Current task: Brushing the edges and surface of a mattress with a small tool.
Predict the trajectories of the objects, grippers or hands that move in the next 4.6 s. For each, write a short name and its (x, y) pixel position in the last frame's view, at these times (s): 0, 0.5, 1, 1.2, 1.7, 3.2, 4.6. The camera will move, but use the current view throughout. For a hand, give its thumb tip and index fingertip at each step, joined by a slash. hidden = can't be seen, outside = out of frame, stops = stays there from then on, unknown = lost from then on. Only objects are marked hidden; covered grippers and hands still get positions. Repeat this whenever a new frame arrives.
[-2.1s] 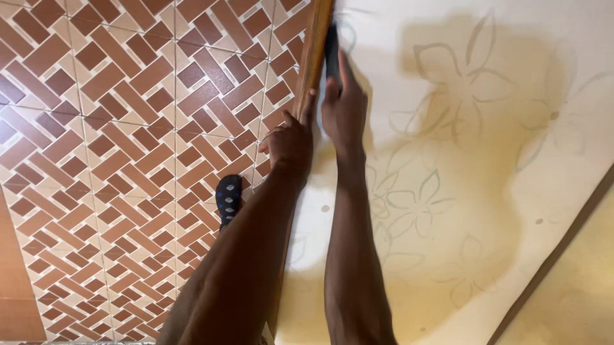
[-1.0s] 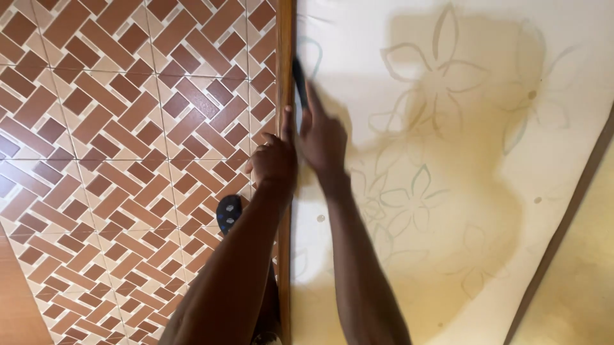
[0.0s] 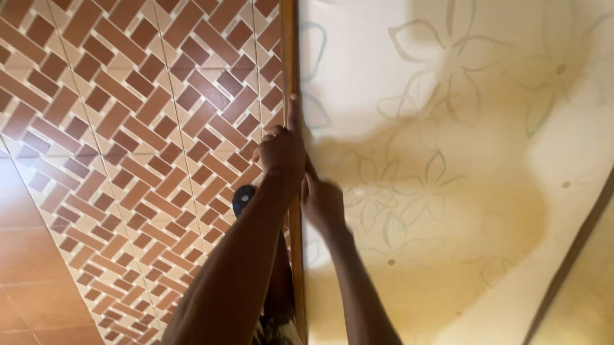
small black comb: (308, 165) (323, 180) (306, 18) (307, 47) (297, 32) outside outside
left hand: (302, 152)/(288, 96) (292, 142)/(289, 98) (295, 181)/(283, 106) (293, 175)/(275, 124) (294, 145)/(275, 118) outside outside
right hand: (304, 181)/(307, 157) (332, 190)/(322, 172) (309, 52)/(321, 15) (305, 70)/(320, 37) (298, 62)/(312, 33) (302, 8)/outside outside

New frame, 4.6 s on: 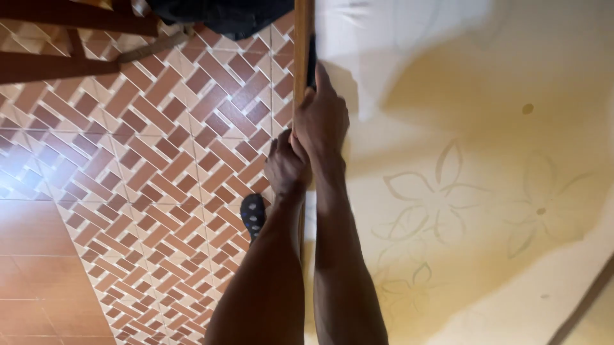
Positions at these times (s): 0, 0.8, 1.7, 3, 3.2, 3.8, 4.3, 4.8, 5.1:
small black comb: (312, 62) (321, 72) (317, 34) outside outside outside outside outside (318, 31)
left hand: (293, 131)/(293, 131) (296, 140)/(295, 142) (292, 127)/(290, 130) (306, 9)/(302, 35) (302, 16)/(298, 38) (307, 12)/(296, 24) (301, 12)/(297, 26) (303, 10)/(304, 33) outside/(303, 26)
right hand: (310, 88)/(320, 64) (322, 101)/(336, 81) (323, 63)/(331, 27) outside outside outside outside outside (323, 74)/(332, 35)

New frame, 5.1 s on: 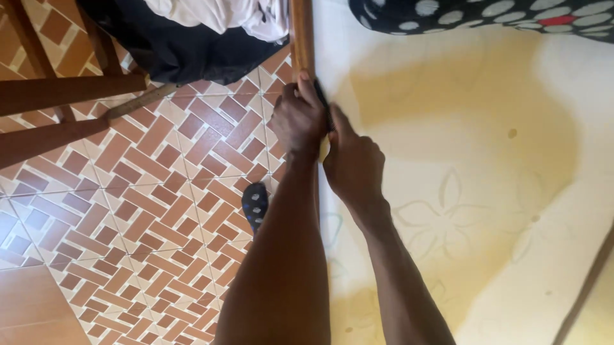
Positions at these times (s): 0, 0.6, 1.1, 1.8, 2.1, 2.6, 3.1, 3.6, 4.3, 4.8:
small black comb: (322, 101) hidden hidden (312, 29) (331, 1) (318, 52) (330, 151) (339, 231) (322, 184) (328, 169)
left hand: (302, 73)/(303, 90) (310, 82)/(295, 89) (303, 81)/(302, 98) (302, 78)/(299, 92) (305, 80)/(304, 94) (299, 79)/(302, 97) (301, 76)/(301, 92) (300, 77)/(300, 95) (310, 206)/(296, 193) (310, 201)/(296, 188)
right hand: (331, 137)/(336, 103) (300, 19)/(313, 11) outside (301, 82)/(321, 23) (318, 52)/(345, 3) (325, 92)/(336, 55) (323, 140)/(321, 105) (338, 263)/(344, 234) (329, 210)/(333, 185) (335, 198)/(341, 173)

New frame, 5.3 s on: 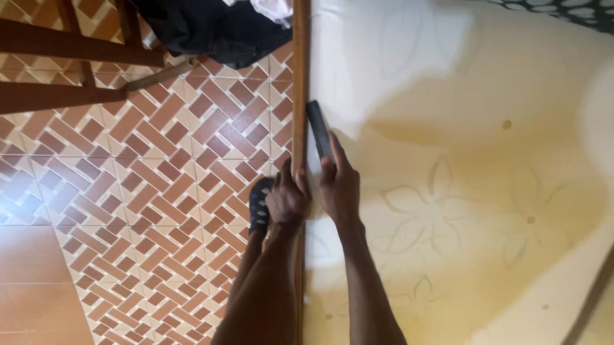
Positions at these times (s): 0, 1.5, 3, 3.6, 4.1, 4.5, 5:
small black comb: (319, 131) hidden (309, 188) (312, 192) (310, 198) (305, 224) (305, 280)
left hand: (299, 165)/(289, 155) (303, 166)/(291, 153) (299, 162)/(296, 154) (297, 161)/(301, 162) (302, 160)/(299, 157) (298, 167)/(297, 159) (291, 303)/(285, 265)

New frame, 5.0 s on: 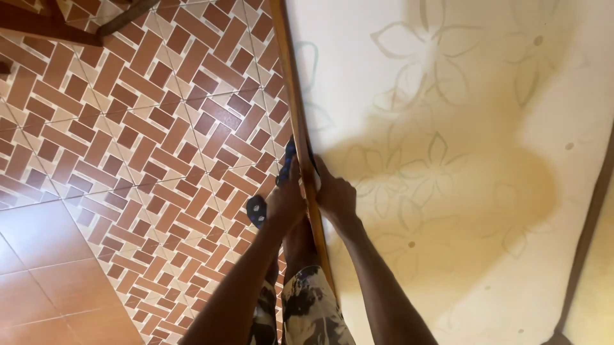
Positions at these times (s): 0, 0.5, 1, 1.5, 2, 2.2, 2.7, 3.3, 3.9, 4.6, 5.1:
small black comb: (311, 155) (314, 127) (307, 114) (295, 65) (288, 35) outside (282, 7) outside (299, 116) (452, 66) (467, 43)
left hand: (303, 187)/(288, 148) (318, 147)/(287, 100) (309, 155)/(281, 96) (303, 156)/(284, 111) (298, 140)/(283, 95) (297, 150)/(281, 97) (297, 141)/(282, 94) (303, 156)/(278, 95) (300, 153)/(279, 99) (305, 147)/(280, 91) (303, 163)/(272, 101)
right hand: (311, 180)/(317, 153) (325, 151)/(323, 123) (313, 143)/(317, 113) (302, 96)/(304, 70) (297, 63)/(298, 36) (285, 24)/outside (287, 19)/outside (282, 20)/outside (302, 154)/(304, 118) (444, 87)/(458, 95) (457, 57)/(472, 66)

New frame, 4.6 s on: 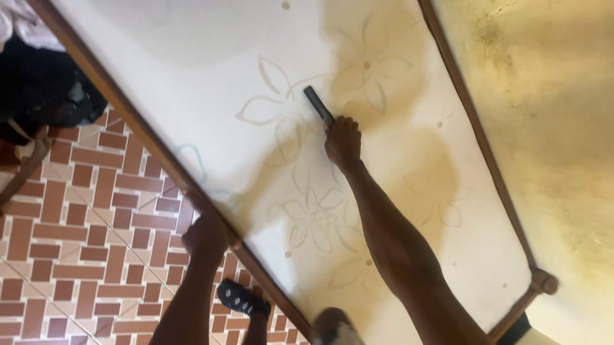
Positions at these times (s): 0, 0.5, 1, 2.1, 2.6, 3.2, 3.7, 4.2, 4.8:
small black comb: (319, 107) (321, 87) (339, 10) outside outside outside outside outside hidden
left hand: (227, 229)/(180, 195) (235, 242)/(181, 202) (245, 210)/(216, 185) outside outside outside outside outside outside
right hand: (323, 125)/(337, 126) (319, 100)/(335, 101) (355, 30)/(366, 21) outside outside outside outside outside outside

